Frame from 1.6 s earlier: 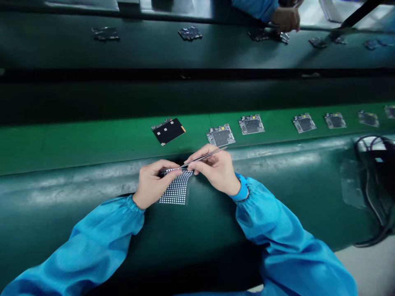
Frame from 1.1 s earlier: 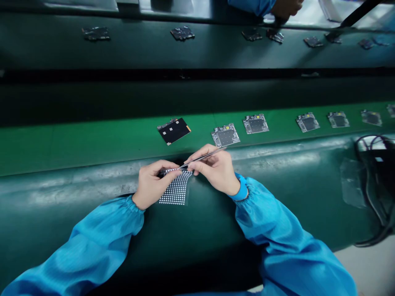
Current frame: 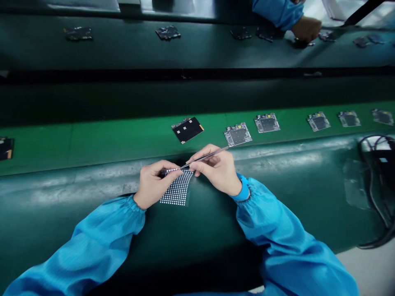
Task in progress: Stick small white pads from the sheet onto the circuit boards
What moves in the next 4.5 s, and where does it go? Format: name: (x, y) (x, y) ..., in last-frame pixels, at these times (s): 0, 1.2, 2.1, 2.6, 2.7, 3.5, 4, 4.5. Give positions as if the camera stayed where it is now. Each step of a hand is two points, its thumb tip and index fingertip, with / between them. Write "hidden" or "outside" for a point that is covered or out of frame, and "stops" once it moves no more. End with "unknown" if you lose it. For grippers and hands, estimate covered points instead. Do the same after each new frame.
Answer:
clear sheet of white pads: (177, 188) (174, 189) (173, 190) (176, 188) (176, 187) (86, 227) (83, 216) (111, 194)
metal tweezers: (205, 157) (265, 126) (271, 128) (228, 135) (220, 133) (90, 140) (33, 128) (127, 132)
circuit board with black back: (188, 129) (188, 129) (188, 129) (213, 128) (209, 127) hidden hidden (133, 135)
circuit board with black back: (5, 149) (5, 149) (5, 149) (5, 149) (5, 149) (43, 145) (75, 141) (95, 138)
left hand: (180, 170)/(178, 170) (175, 172)/(172, 168) (174, 172)/(170, 168) (178, 171)/(175, 168) (180, 170)/(178, 169) (80, 209)/(81, 207) (78, 197)/(79, 195) (111, 175)/(110, 173)
right hand: (188, 164)/(193, 161) (247, 124)/(255, 126) (257, 127)/(263, 127) (214, 134)/(224, 128) (210, 134)/(221, 126) (85, 148)/(79, 137) (33, 138)/(21, 125) (108, 137)/(109, 136)

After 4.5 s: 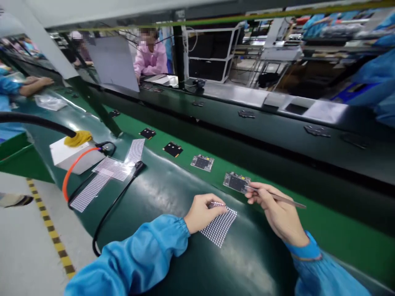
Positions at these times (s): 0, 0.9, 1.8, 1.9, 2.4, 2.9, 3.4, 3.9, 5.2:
clear sheet of white pads: (219, 225) (239, 236) (237, 237) stops
metal tweezers: (275, 197) (273, 222) (281, 220) (281, 219) (280, 218) (288, 194) (291, 197) (298, 202) (321, 214)
left hand: (228, 210)/(225, 207) (243, 219)/(243, 216) (242, 220)/(243, 219) (242, 221)/(242, 219) (242, 221)/(243, 219) (240, 221)/(241, 218) stops
right hand: (257, 190)/(249, 186) (265, 221)/(258, 212) (263, 217)/(264, 218) (263, 216)/(264, 217) (264, 215)/(266, 218) (271, 189)/(276, 192) (274, 193)/(279, 195) (282, 198)/(287, 201) (301, 208)/(307, 211)

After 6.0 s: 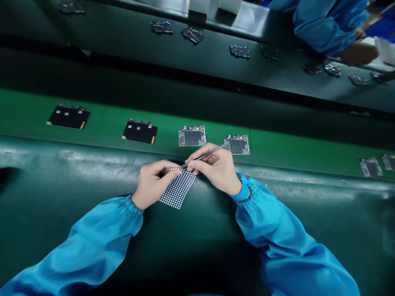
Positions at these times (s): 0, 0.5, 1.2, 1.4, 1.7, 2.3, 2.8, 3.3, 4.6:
clear sheet of white pads: (177, 188) (177, 189) (178, 190) (178, 190) (178, 190) (177, 190) (175, 193) (142, 207) (154, 200)
metal tweezers: (203, 155) (204, 155) (219, 122) (220, 123) (223, 125) (231, 127) (194, 141) (160, 121) (176, 180)
circuit board with black back: (140, 131) (140, 131) (140, 131) (140, 131) (140, 131) (140, 131) (173, 137) hidden (168, 137)
left hand: (180, 170)/(180, 169) (179, 170)/(180, 169) (179, 171)/(179, 168) (179, 171)/(179, 169) (179, 171)/(179, 169) (179, 171)/(179, 169) (175, 176)/(175, 174) (136, 189)/(138, 184) (157, 180)/(158, 174)
right hand: (186, 163)/(192, 162) (186, 162)/(193, 161) (204, 122)/(211, 123) (205, 125)/(212, 125) (209, 126)/(215, 126) (217, 128)/(222, 128) (182, 149)/(185, 137) (150, 133)/(150, 118) (158, 182)/(162, 178)

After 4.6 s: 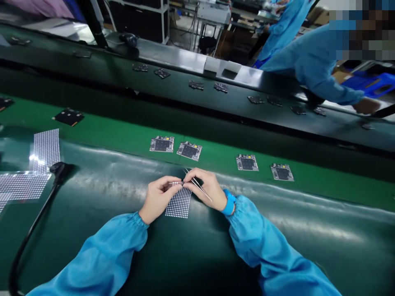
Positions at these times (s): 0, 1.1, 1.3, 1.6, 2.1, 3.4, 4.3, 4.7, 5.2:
clear sheet of white pads: (179, 201) (191, 198) stops
metal tweezers: (198, 185) (214, 170) (214, 171) (214, 170) (214, 170) (231, 145) (213, 168) (211, 169) (222, 142)
left hand: (181, 185)/(181, 181) (191, 182)/(191, 180) stops
right hand: (184, 185)/(187, 183) (202, 174)/(204, 174) (201, 174)/(204, 174) (201, 173)/(204, 174) (201, 174)/(204, 174) (219, 146)/(223, 147) (199, 173)/(203, 173) (199, 173)/(202, 173) (210, 142)/(214, 144)

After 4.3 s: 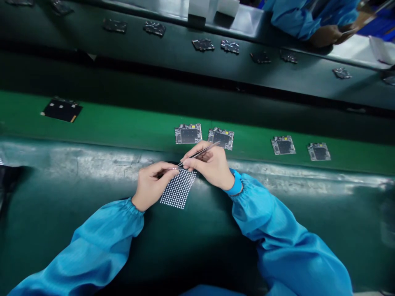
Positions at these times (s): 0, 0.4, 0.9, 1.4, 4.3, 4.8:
clear sheet of white pads: (178, 188) (177, 189) (179, 188) (178, 189) (170, 222) (166, 216)
metal tweezers: (199, 153) (197, 154) (213, 117) (215, 119) (191, 204) (187, 199)
right hand: (181, 162)/(188, 160) (181, 162)/(187, 160) (197, 118)/(204, 121) (200, 121)/(206, 123) (168, 221)/(175, 199) (166, 213)/(172, 194)

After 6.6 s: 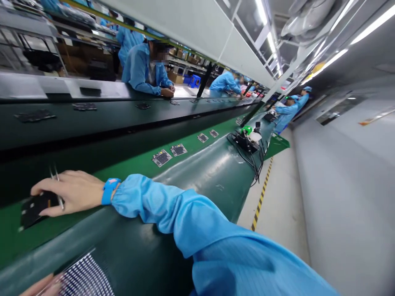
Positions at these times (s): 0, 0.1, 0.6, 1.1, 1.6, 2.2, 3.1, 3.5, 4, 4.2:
clear sheet of white pads: hidden hidden (93, 277) (81, 278) (70, 286) (70, 290) (81, 281) stops
metal tweezers: (57, 187) (52, 182) (99, 193) (100, 203) (75, 229) (70, 233) (108, 165) (113, 164) (120, 164) (122, 164)
circuit board with black back: (38, 207) (44, 207) (68, 204) (37, 215) stops
right hand: (38, 215)/(32, 193) (33, 213)/(22, 195) (72, 207)/(59, 209) (92, 211)/(94, 205) (46, 263)/(57, 250) (45, 264)/(54, 255) (94, 176)/(103, 170) (101, 175)/(108, 170) (107, 173)/(114, 169) (111, 172)/(117, 168)

